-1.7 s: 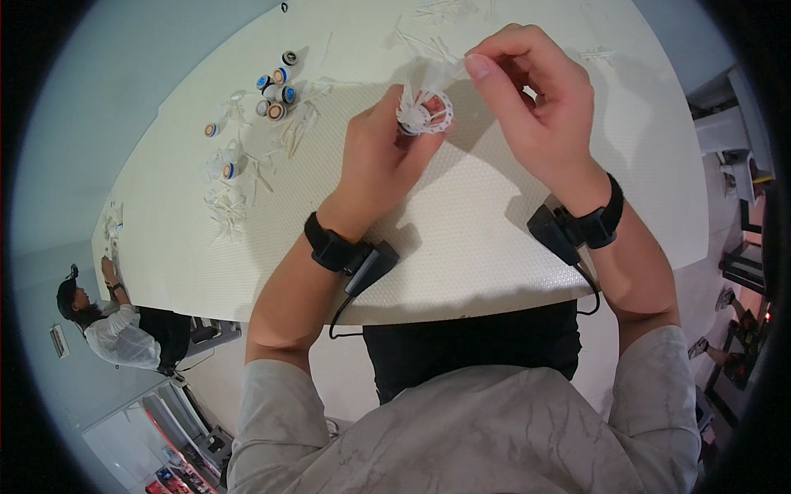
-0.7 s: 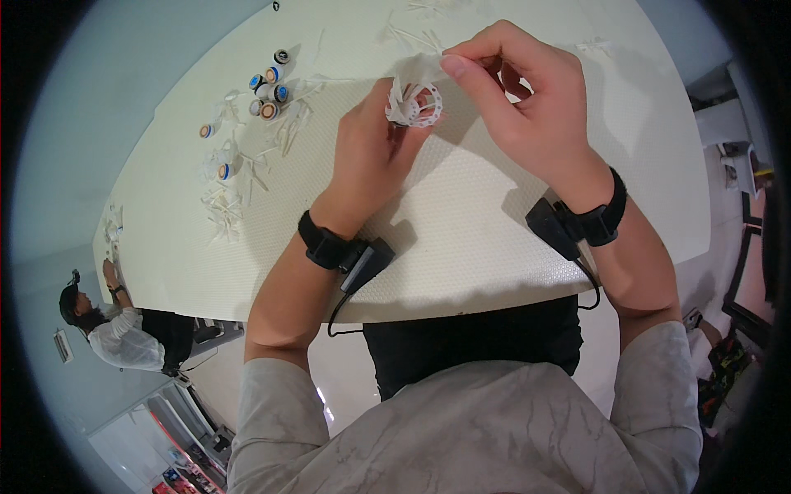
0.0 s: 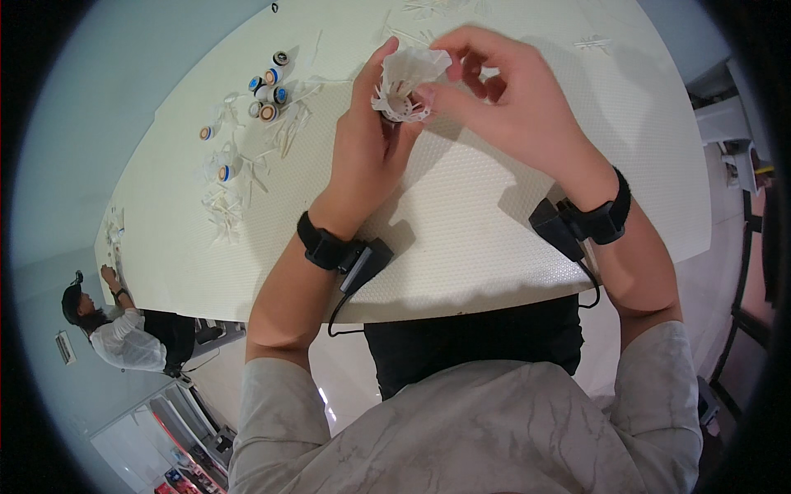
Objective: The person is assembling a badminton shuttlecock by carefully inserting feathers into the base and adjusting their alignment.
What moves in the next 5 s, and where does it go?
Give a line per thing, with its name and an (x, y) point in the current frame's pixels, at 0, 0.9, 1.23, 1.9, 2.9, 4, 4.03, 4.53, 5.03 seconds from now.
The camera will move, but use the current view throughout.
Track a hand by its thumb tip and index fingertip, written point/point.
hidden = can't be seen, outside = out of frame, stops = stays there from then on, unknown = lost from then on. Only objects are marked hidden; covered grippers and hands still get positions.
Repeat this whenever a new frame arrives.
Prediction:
partly assembled shuttlecock with blue band: (407, 86) (430, 99) (423, 96) (416, 88) (360, 73) (384, 81) (386, 80) (394, 86) (397, 86)
white feather: hidden hidden hidden hidden (451, 47) (461, 69) (465, 70) (436, 77) (478, 48)
left hand: (422, 113)/(394, 52) (422, 125)/(423, 52) (418, 118)/(408, 49) (423, 114)/(405, 60) (391, 82)/(388, 85) (420, 95)/(397, 86) (421, 96)/(396, 86) (427, 103)/(397, 91) (432, 105)/(399, 94)
right hand: (434, 78)/(438, 62) (432, 106)/(432, 91) (430, 97)/(432, 84) (446, 66)/(443, 60) (457, 44)/(454, 36) (434, 70)/(429, 54) (432, 71)/(430, 54) (437, 72)/(438, 64) (461, 49)/(471, 39)

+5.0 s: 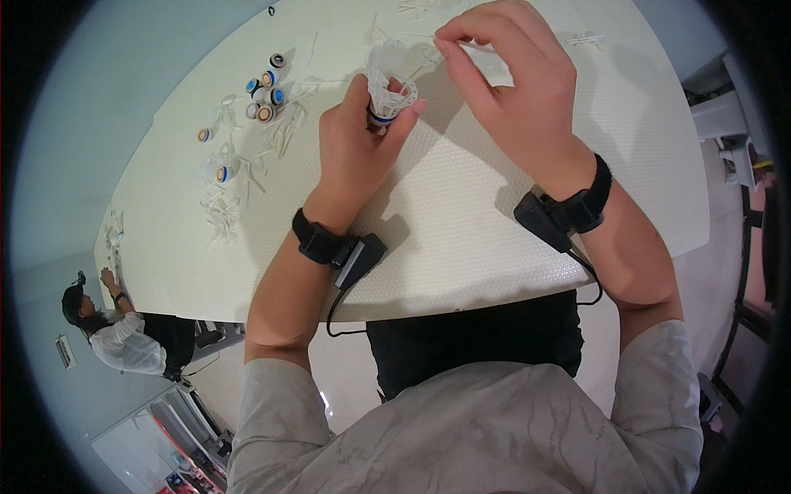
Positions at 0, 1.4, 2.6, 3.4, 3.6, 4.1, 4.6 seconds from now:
partly assembled shuttlecock with blue band: (389, 86) (383, 89) (384, 91) (378, 109) (391, 123) (434, 117) (445, 117)
white feather: (465, 44) (403, 86) hidden (404, 93) (432, 102) hidden hidden
left hand: (424, 104)/(391, 94) (415, 107)/(393, 90) (416, 109)/(391, 92) (404, 127)/(393, 83) (390, 106)/(385, 65) (390, 98)/(393, 74) (410, 101)/(404, 80)
right hand: (449, 46)/(457, 35) (420, 95)/(425, 78) (432, 104)/(427, 83) (438, 114)/(430, 101) (432, 108)/(421, 92) (447, 128)/(423, 107) (442, 139)/(430, 114)

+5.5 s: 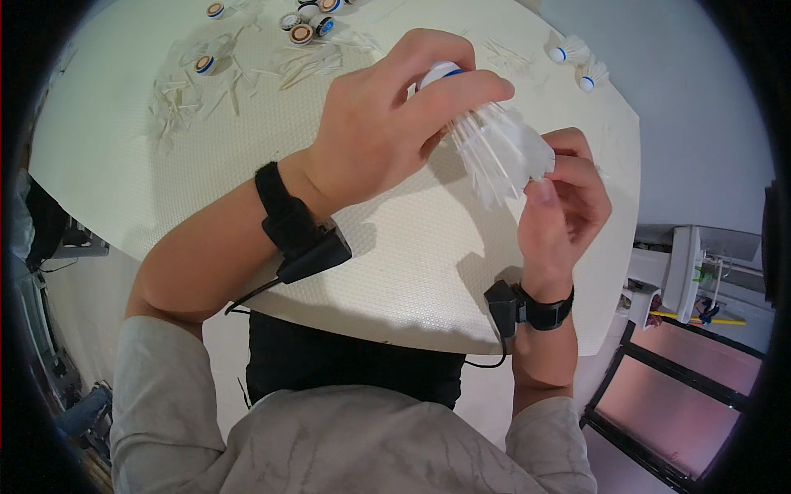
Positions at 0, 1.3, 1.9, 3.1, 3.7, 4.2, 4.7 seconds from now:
partly assembled shuttlecock with blue band: (487, 133) (502, 156) (501, 159) (500, 156) (495, 131) (504, 144) (503, 143)
left hand: (458, 114)/(491, 83) (464, 126)/(506, 108) (463, 123)/(507, 113) (466, 125)/(507, 108) (455, 108)/(498, 81) (453, 109)/(505, 101) (460, 110)/(506, 97)
right hand: (530, 181)/(530, 167) (505, 187)/(503, 154) (502, 188)/(499, 153) (497, 184)/(499, 152) (537, 178)/(531, 169) (509, 183)/(508, 157) (510, 188)/(511, 120)

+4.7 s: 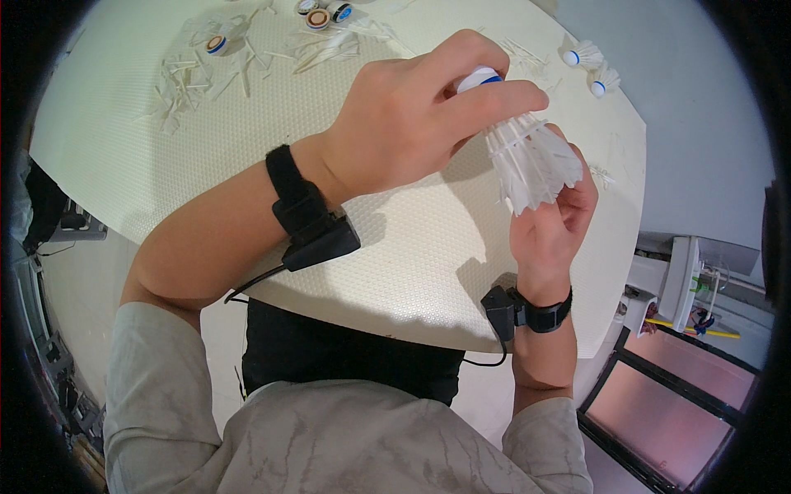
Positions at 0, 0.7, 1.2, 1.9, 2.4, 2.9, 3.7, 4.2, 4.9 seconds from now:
partly assembled shuttlecock with blue band: (522, 142) (522, 143) (523, 144) (513, 115) (531, 130) (527, 130) (521, 129) (527, 138) (523, 137)
left hand: (479, 106)/(528, 96) (477, 103)/(530, 97) (475, 106)/(532, 99) (458, 95)/(519, 69) (462, 105)/(538, 84) unknown
right hand: (524, 188)/(529, 119) (519, 188)/(527, 115) (521, 179)/(520, 144) (561, 188)/(549, 172) (531, 159)/(535, 140) (544, 178)/(548, 133) (562, 180)/(559, 164) (532, 167)/(540, 155) (551, 179)/(552, 161)

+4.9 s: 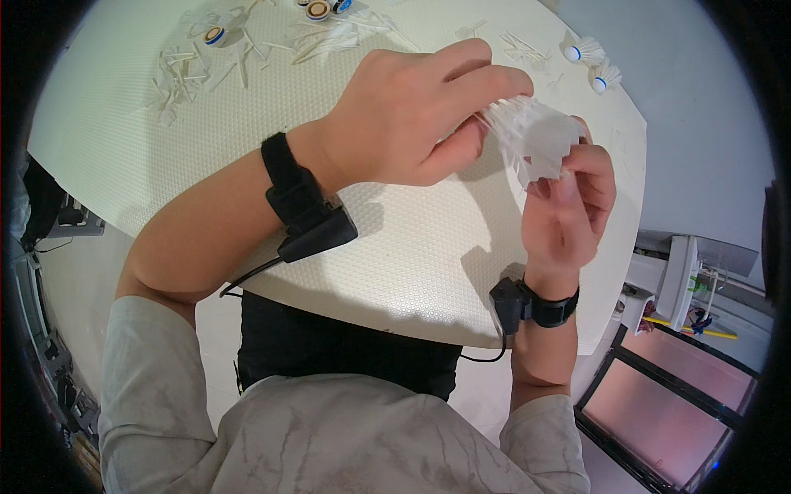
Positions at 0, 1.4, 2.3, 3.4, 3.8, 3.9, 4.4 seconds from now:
partly assembled shuttlecock with blue band: (524, 130) (525, 133) (513, 101) (448, 47) (430, 41) (434, 41) (449, 60)
white feather: hidden hidden (555, 125) (523, 125) (525, 106) (527, 110) (547, 118)
left hand: (464, 112)/(520, 87) (469, 115)/(514, 88) (483, 110)/(499, 74) (490, 92)/(490, 84) (484, 86)/(471, 98) (488, 85)/(473, 101) (500, 102)/(487, 101)
right hand: (552, 172)/(553, 154) (530, 162)/(537, 143) (550, 133)/(543, 130) (517, 119)/(515, 113) (501, 124)/(505, 104) (497, 126)/(499, 102) (524, 125)/(518, 102)

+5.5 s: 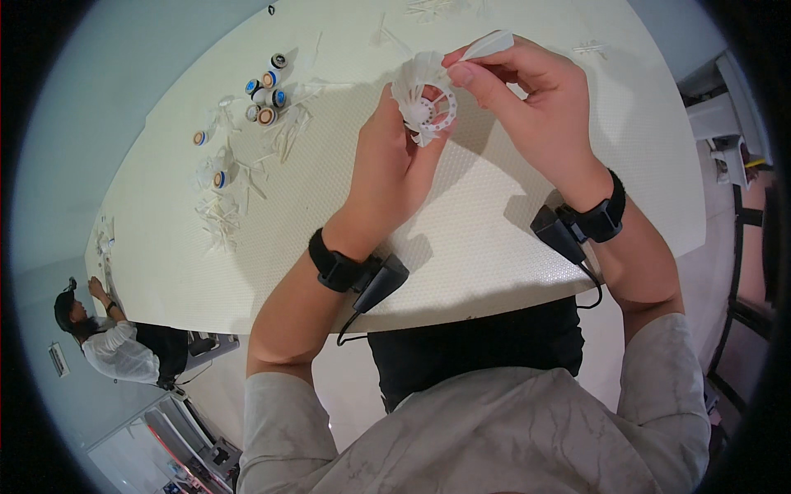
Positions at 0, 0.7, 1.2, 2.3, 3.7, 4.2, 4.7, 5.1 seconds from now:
white feather: (480, 48) (469, 55) (464, 57) (462, 66) (459, 80) (458, 82) (453, 73) (462, 80)
left hand: (446, 122)/(432, 91) (442, 119)/(425, 89) (441, 120)/(424, 97) (442, 128)/(435, 92) (425, 136)/(426, 90) (421, 140)/(423, 84) (428, 131)/(422, 84) (429, 129)/(430, 80)
right hand: (455, 73)/(450, 63) (447, 82)/(459, 74) (474, 55)/(479, 58) (469, 68)/(468, 67) (469, 81)/(473, 82) (464, 87)/(467, 89) (453, 87)/(462, 78) (443, 93)/(447, 75)

